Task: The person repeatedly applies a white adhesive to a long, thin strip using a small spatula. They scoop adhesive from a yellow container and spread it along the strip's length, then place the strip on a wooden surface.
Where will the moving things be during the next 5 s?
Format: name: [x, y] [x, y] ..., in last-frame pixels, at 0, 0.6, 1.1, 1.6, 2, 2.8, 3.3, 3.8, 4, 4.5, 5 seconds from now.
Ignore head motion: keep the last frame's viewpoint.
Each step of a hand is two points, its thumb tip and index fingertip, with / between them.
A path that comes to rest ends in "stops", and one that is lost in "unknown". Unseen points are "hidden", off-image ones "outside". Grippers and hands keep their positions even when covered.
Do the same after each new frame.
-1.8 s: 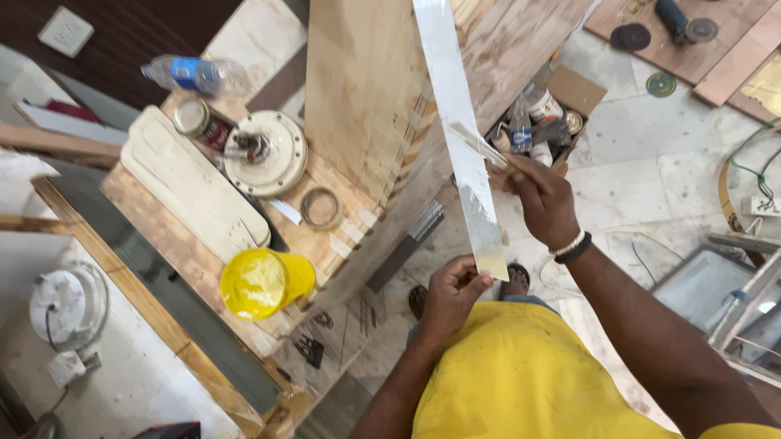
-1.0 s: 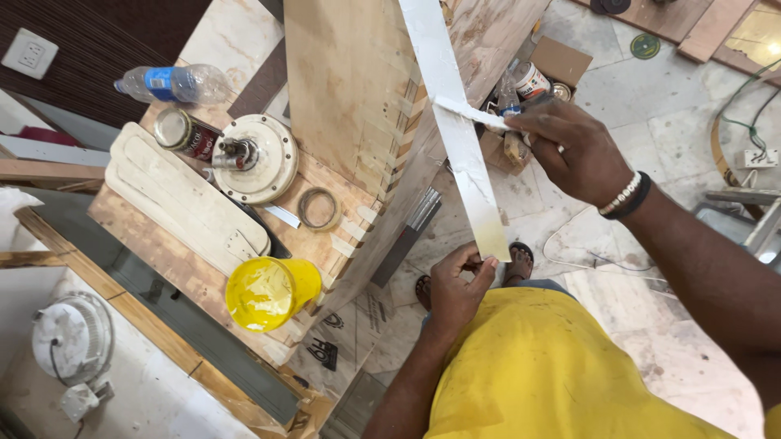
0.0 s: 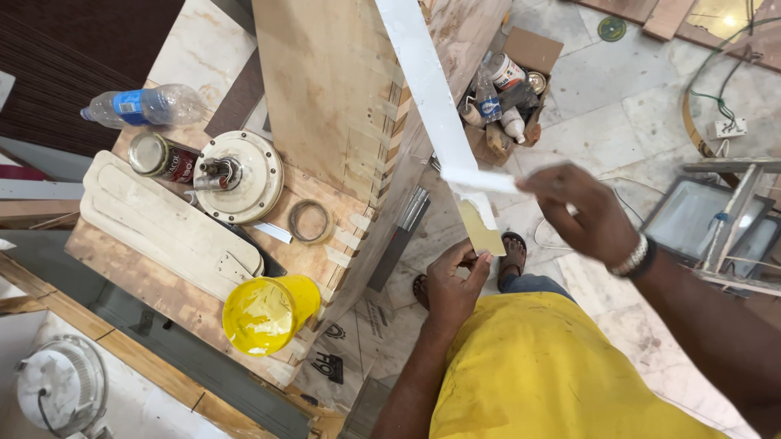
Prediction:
long thin laminate strip: [442, 124] [452, 132] [427, 108] [445, 133] [436, 147] [445, 157] [438, 147] [438, 148] [439, 148] [434, 139] [434, 140]
small glue spatula: [494, 183] [494, 220] [552, 258] [510, 218] [496, 254] [491, 229] [490, 294] [477, 254] [491, 261] [493, 271] [521, 299]
left hand: [488, 256]/[483, 240] [503, 267]/[500, 250] [463, 248]/[473, 229] [420, 181]/[462, 176] [427, 185]/[468, 165] [432, 188]/[470, 169] [429, 184]/[467, 164] [428, 188]/[466, 169] stops
right hand: [546, 202]/[525, 187] [525, 241]/[512, 224] [588, 270]/[573, 253] [559, 238]/[533, 222] [537, 274]/[514, 257] [539, 250]/[522, 235] [536, 297]/[516, 281] [524, 269]/[504, 250] [530, 274]/[512, 255] [527, 285]/[513, 266] [556, 312]/[541, 298]

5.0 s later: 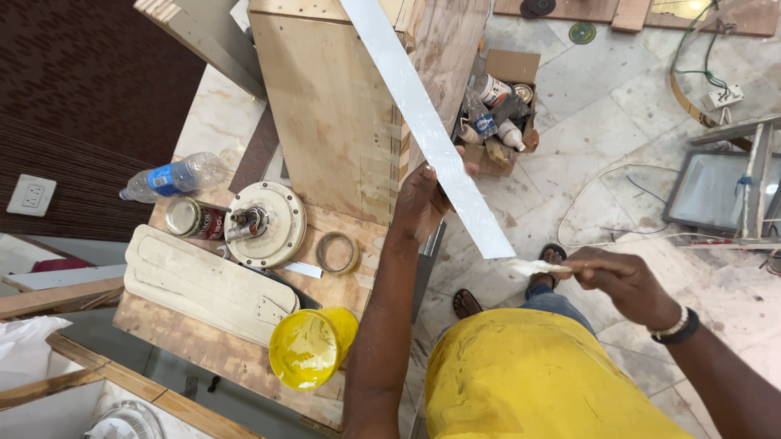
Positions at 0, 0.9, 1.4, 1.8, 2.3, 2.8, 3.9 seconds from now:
long thin laminate strip: [426, 126] [424, 123] [425, 120] [426, 123] [420, 114] [416, 108] [426, 126]
small glue spatula: [543, 267] [498, 251] [485, 213] [480, 200] [495, 208] [530, 253] [542, 258]
right hand: [581, 271]/[563, 262] [544, 249]/[521, 239] [536, 220]/[511, 206] [529, 209]/[507, 196] [531, 226]/[515, 214] [560, 255]/[543, 243] [573, 264]/[549, 259]

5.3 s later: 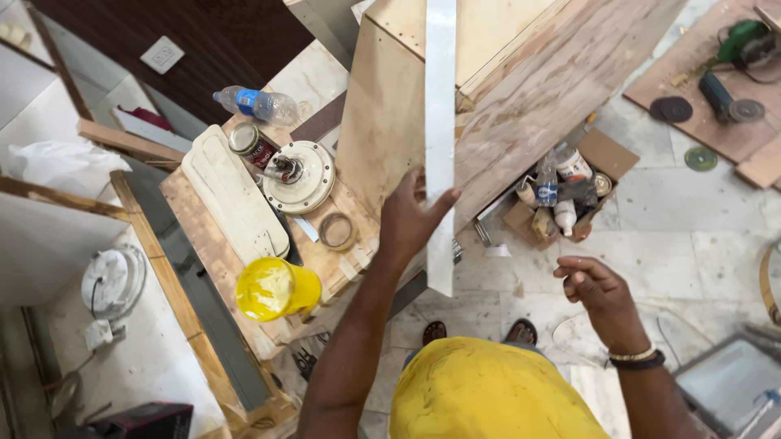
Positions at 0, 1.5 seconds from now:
long thin laminate strip: [439, 140] [546, 119]
left hand: [457, 194]/[425, 170] [437, 321]/[430, 296]
right hand: [576, 274]/[562, 263] [488, 210]/[481, 153]

